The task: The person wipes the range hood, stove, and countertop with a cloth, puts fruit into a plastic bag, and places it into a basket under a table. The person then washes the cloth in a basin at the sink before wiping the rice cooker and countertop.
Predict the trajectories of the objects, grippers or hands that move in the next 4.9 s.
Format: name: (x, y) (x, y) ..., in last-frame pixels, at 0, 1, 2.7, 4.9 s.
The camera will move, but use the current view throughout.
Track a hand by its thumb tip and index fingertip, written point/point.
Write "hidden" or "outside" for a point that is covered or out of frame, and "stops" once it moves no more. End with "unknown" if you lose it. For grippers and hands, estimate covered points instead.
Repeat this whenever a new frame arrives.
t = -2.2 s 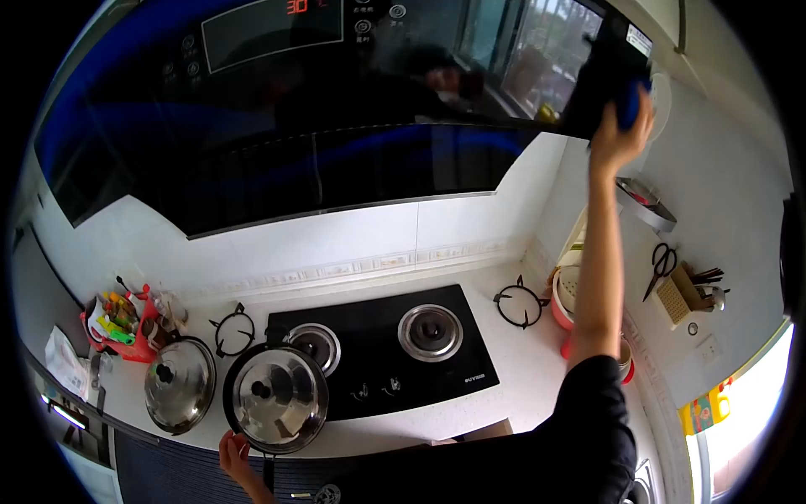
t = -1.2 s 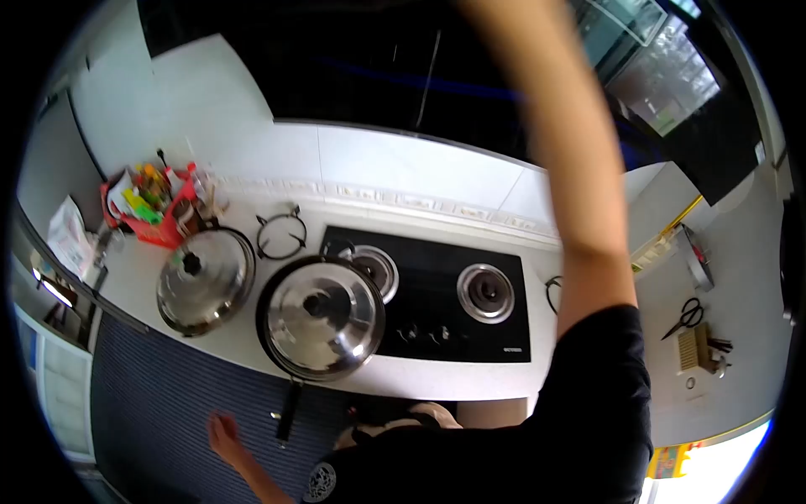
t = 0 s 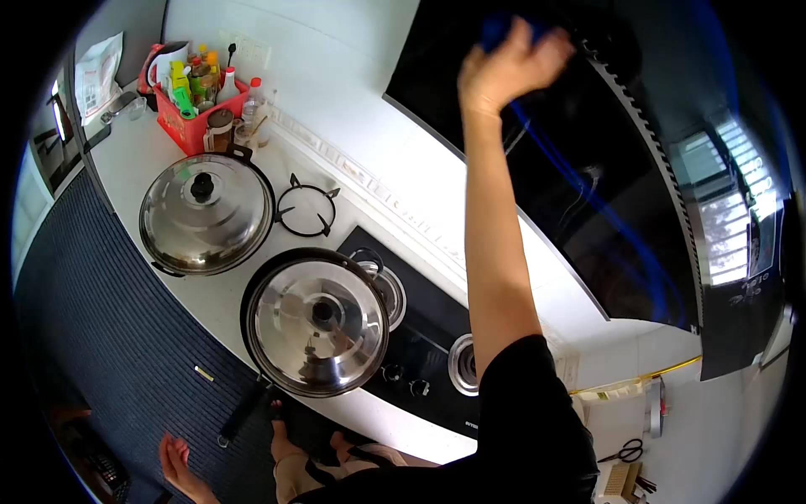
blue cleaning cloth: (501, 31) (671, 323) (472, 123) hidden
left hand: (165, 446)/(161, 433) (217, 399)/(217, 386) (158, 419)/(159, 408) (170, 434)/(167, 419)
right hand: (507, 25)/(553, 24) (662, 306)/(674, 325) (469, 126)/(491, 115) (464, 153)/(459, 143)

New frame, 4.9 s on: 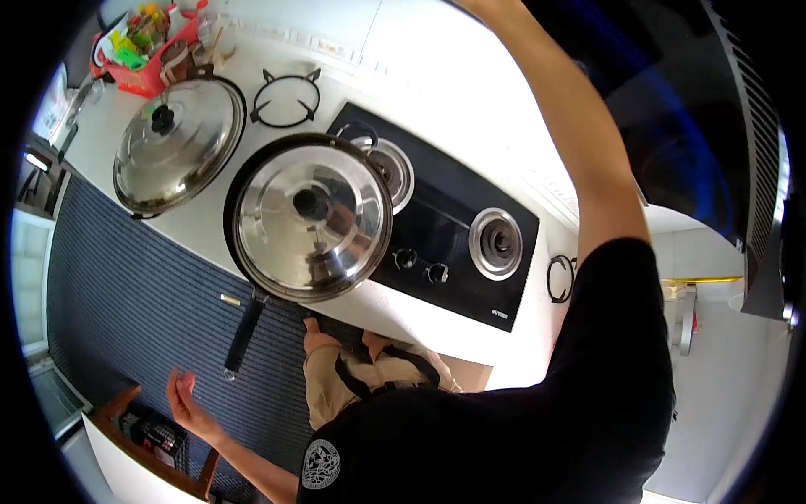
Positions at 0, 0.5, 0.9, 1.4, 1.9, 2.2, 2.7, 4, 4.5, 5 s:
blue cleaning cloth: hidden (466, 286) (441, 181) (568, 232) (594, 141) (431, 12) (466, 77) (437, 126) (545, 207) (498, 319)
left hand: (179, 385)/(175, 370) (350, 349)/(353, 337) (363, 302)/(366, 287) (361, 301)/(362, 288) (365, 309)/(364, 294) (366, 319)/(364, 300) (365, 306)/(367, 291) (363, 310)/(366, 299) (368, 297)/(369, 289) (367, 297)/(369, 289)
right hand: outside (469, 302)/(469, 276) (447, 198)/(445, 172) (577, 229)/(585, 229) (582, 126)/(608, 149) (412, 26)/(428, 6) (471, 96)/(462, 88) (449, 147)/(439, 134) (540, 226)/(544, 212) (495, 339)/(497, 320)

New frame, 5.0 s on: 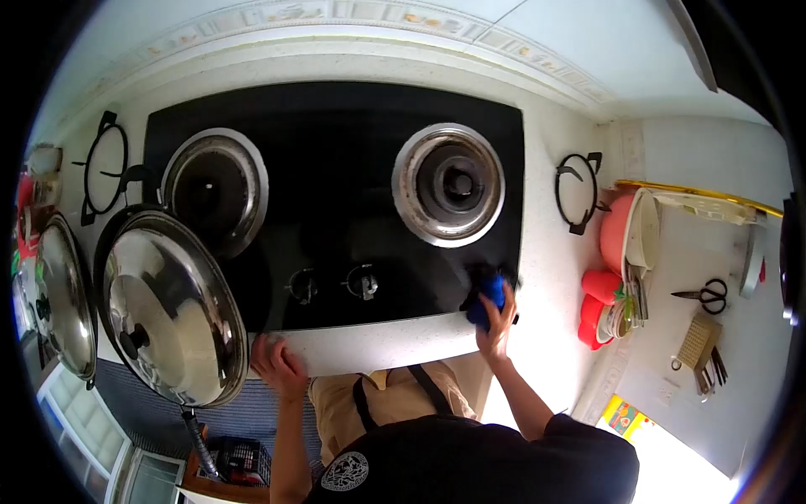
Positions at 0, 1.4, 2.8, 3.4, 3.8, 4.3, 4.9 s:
blue cleaning cloth: (487, 294) (320, 106) (502, 100) (548, 305) (565, 236) (570, 233) (495, 246)
black burner grate ring: (577, 192) (577, 192) (577, 192) (577, 192) (581, 187) (543, 177) (453, 182)
right hand: (489, 323)/(484, 300) (344, 132)/(323, 97) (500, 121)/(504, 94) (557, 309)/(570, 291) (576, 225)/(590, 226) (577, 229)/(589, 219) (498, 257)/(514, 232)

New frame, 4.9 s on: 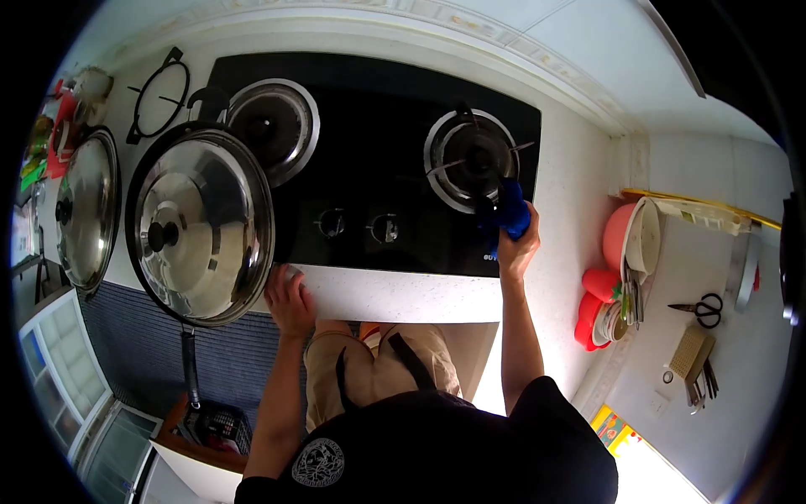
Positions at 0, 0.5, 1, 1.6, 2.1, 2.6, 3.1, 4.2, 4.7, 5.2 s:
blue cleaning cloth: (506, 212) (552, 273) (462, 229) (424, 256) (526, 268) (561, 182) (543, 281) (606, 164) (544, 368) (507, 298)
long-handled wok with steel lid: (200, 224) (200, 224) (200, 224) (197, 229) (257, 272) (484, 170) (500, 172) stops
left hand: (303, 288)/(299, 274) (303, 288)/(298, 273) (234, 392)/(227, 379) (205, 355)/(204, 353) (269, 418)/(263, 413) (428, 344)/(419, 335) (448, 324)/(442, 315) (337, 345)/(321, 330) (254, 332)/(254, 320) (173, 374)/(174, 372)
right hand: (508, 223)/(524, 201) (546, 274)/(569, 258) (453, 249)/(470, 225) (413, 275)/(425, 248) (503, 276)/(528, 257) (538, 188)/(553, 173) (523, 304)/(536, 280) (591, 155)/(610, 160) (532, 366)/(552, 369) (492, 300)/(516, 293)

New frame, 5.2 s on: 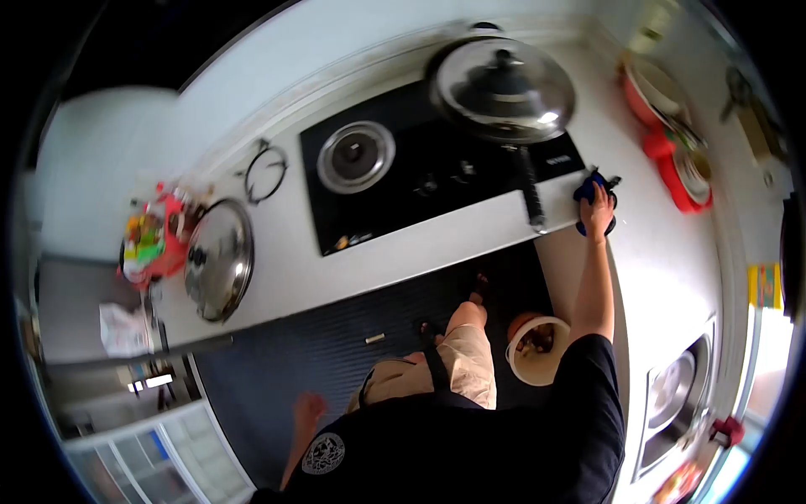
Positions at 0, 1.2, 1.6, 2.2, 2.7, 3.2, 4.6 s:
blue cleaning cloth: (592, 192) (359, 196) (313, 261) (323, 235) (321, 211) (376, 111) (321, 122)
left hand: (318, 396)/(320, 397) (300, 295)/(278, 285) (297, 293)/(276, 282) (300, 292)/(278, 282) (298, 292)/(275, 280) (297, 293)/(275, 280) (289, 306)/(275, 282)
right hand: (583, 202)/(595, 183) (361, 219)/(352, 185) (328, 273)/(305, 264) (338, 252)/(318, 232) (337, 229)/(317, 207) (371, 119)/(370, 99) (327, 132)/(317, 118)

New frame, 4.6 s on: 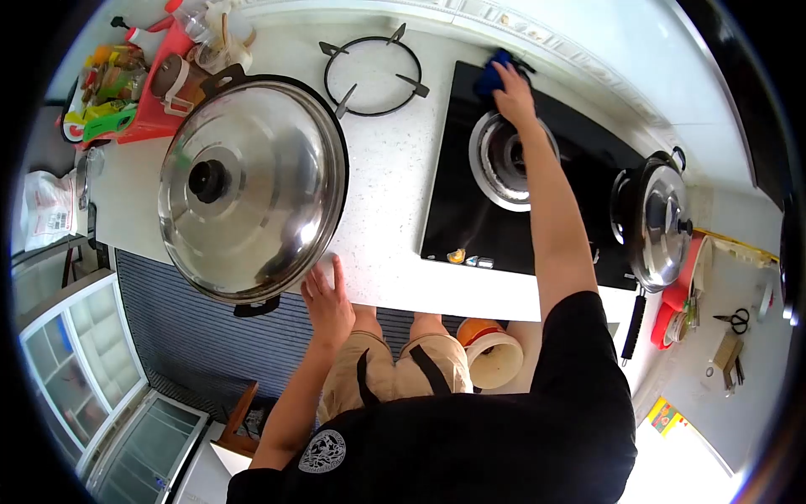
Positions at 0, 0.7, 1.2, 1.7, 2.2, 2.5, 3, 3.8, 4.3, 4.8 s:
blue cleaning cloth: (499, 74) (573, 185) (547, 280) (569, 267) (407, 229) (415, 85) (481, 117) (548, 205) (459, 254) (414, 73)
black burner grate ring: (373, 76) (373, 76) (373, 76) (373, 76) (373, 76) (371, 75) (424, 81) (517, 158) stops
left hand: (339, 293)/(334, 257) (338, 301)/(339, 264) (344, 302)/(340, 263) (346, 302)/(338, 262) (331, 313)/(326, 283) (282, 355)/(282, 343) (274, 359)/(276, 351) (281, 349)/(286, 344) (243, 320)/(263, 304) (261, 301)/(266, 291)
right hand: (498, 92)/(497, 65) (563, 194)/(586, 180) (544, 295)/(556, 271) (561, 283)/(572, 259) (423, 247)/(415, 213) (417, 103)/(423, 65) (479, 111)/(491, 86) (547, 205)/(566, 182) (450, 267)/(467, 233) (394, 84)/(417, 49)

